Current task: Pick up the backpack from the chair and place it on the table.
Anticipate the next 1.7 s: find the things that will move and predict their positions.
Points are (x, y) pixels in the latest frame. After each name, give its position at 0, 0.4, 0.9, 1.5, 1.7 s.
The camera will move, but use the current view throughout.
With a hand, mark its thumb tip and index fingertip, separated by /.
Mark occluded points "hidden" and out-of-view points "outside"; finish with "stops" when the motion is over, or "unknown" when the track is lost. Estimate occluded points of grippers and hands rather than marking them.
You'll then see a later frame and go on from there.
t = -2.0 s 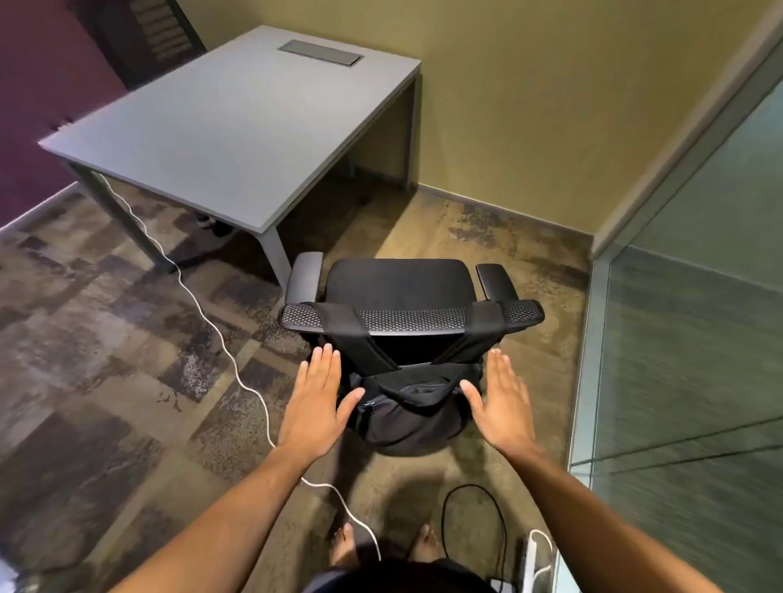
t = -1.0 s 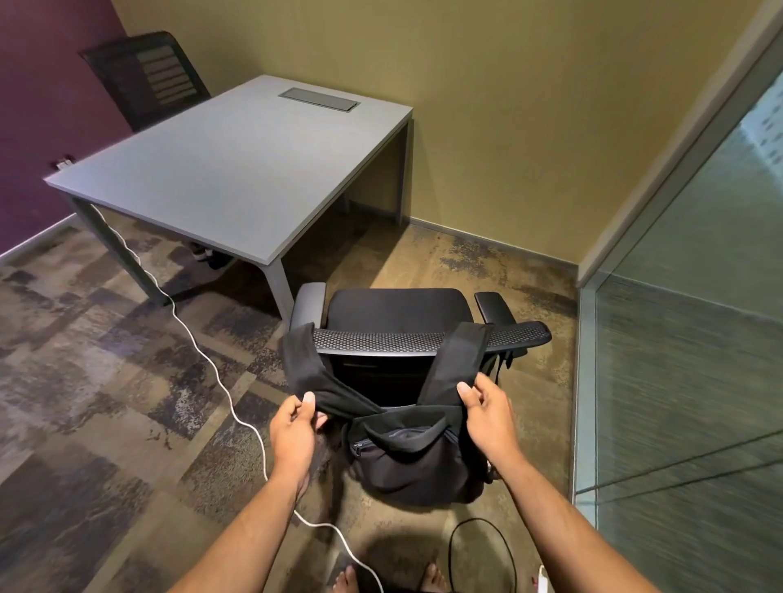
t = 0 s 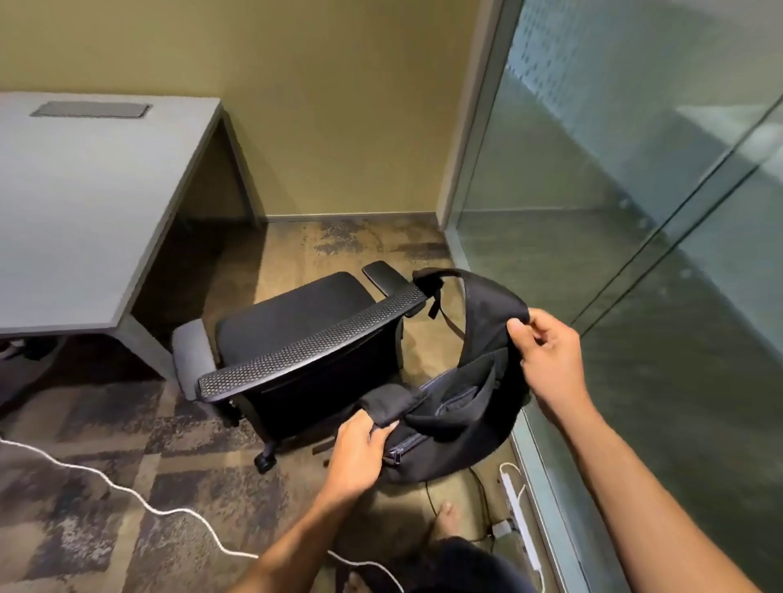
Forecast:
black backpack: (455, 410) (507, 382) (549, 323) (522, 213) (503, 189)
left hand: (387, 421)/(390, 409) (445, 363)/(439, 379) (502, 293)/(500, 304) (484, 176)/(478, 184) (463, 160)/(458, 172)
right hand: (510, 321)/(499, 319) (573, 294)/(564, 293) (609, 267)/(610, 276) (560, 177)/(562, 174) (539, 152)/(544, 150)

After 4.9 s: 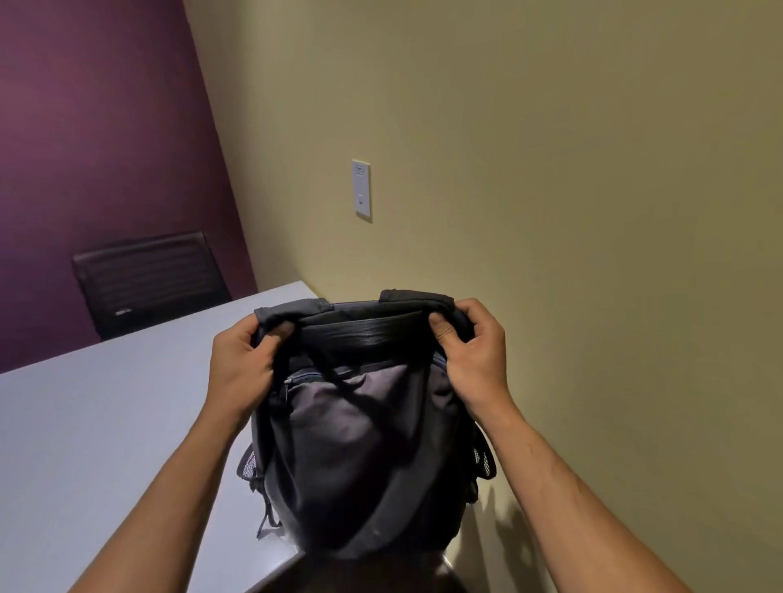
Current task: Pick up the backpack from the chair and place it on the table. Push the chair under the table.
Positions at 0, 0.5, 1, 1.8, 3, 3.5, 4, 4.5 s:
black backpack: (365, 428) (344, 342) (375, 323) (387, 319) (388, 324) (388, 324) hidden hidden
left hand: (288, 323)/(297, 311) (316, 260)/(324, 254) (363, 242)/(370, 236) (371, 268)/(361, 254) (178, 402)/(149, 402) outside unknown
right hand: (430, 312)/(437, 322) (410, 282)/(415, 292) (434, 264)/(436, 276) (417, 287)/(440, 269) (228, 372)/(234, 356) (82, 509)/(77, 473) outside unknown

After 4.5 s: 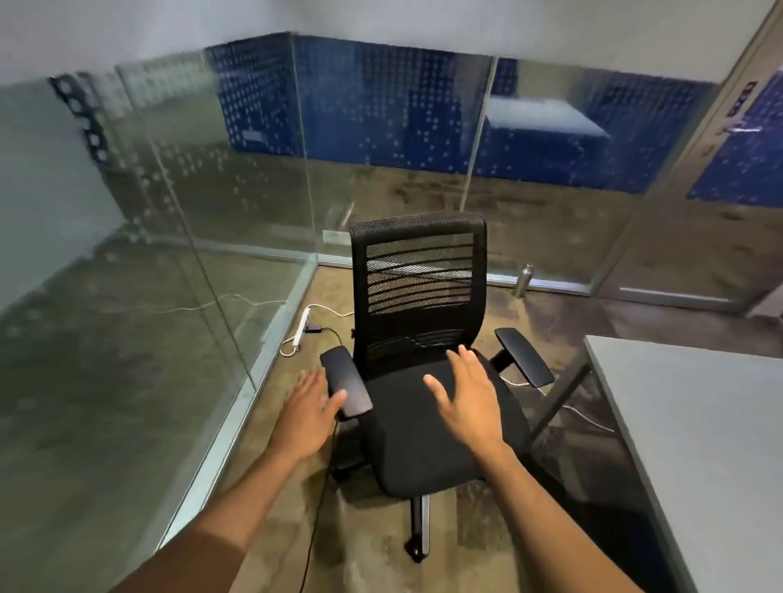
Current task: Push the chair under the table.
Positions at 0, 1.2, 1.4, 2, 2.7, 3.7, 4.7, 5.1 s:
left hand: (340, 389)/(320, 363) (207, 268)/(186, 259) (204, 253)/(185, 246) (213, 215)/(201, 209) (283, 164)/(275, 158) (401, 161)/(408, 157) (450, 192)/(472, 193) (460, 201)/(482, 210)
right hand: (428, 375)/(451, 350) (284, 251)/(301, 238) (274, 240)/(292, 227) (268, 213)/(289, 206) (327, 171)/(345, 167) (424, 165)/(446, 169) (424, 210)/(437, 225) (403, 216)/(406, 235)

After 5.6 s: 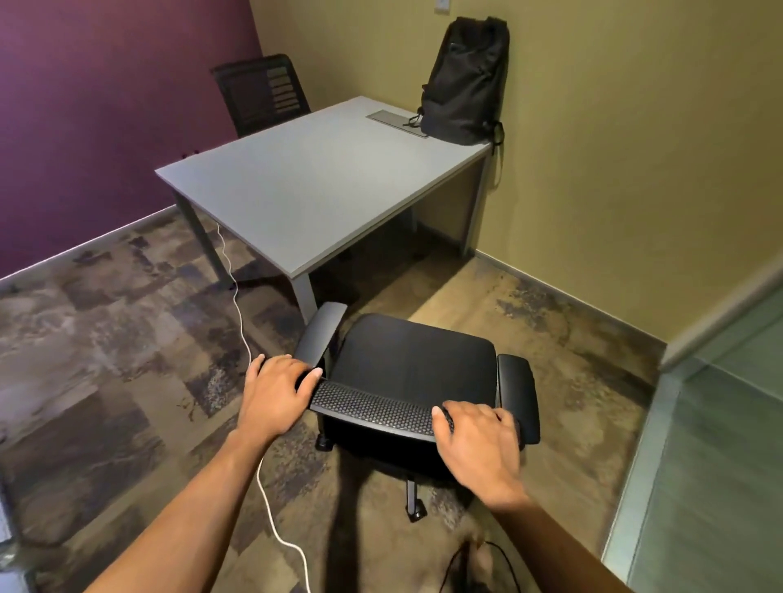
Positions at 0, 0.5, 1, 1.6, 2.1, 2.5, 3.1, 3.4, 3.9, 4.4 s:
black mesh-back office chair: (406, 401) (401, 379) (408, 350) (431, 302) (459, 262) (468, 235) (455, 195) (452, 184) (455, 166) (454, 161)
left hand: (315, 369)/(311, 376) (311, 355)/(311, 366) (332, 336)/(329, 348) (368, 296)/(364, 310) (388, 265)/(386, 279) (401, 237)/(402, 255) (410, 202)/(416, 217) (410, 190)/(417, 203) (415, 173)/(423, 185) (427, 163)/(431, 176)
right hand: (440, 409)/(447, 417) (443, 402)/(451, 415) (461, 369)/(467, 382) (487, 307)/(492, 320) (490, 260)/(496, 276) (491, 226)/(497, 240) (483, 182)/(487, 194) (477, 169)/(482, 179) (467, 147)/(476, 158) (464, 139)/(470, 148)

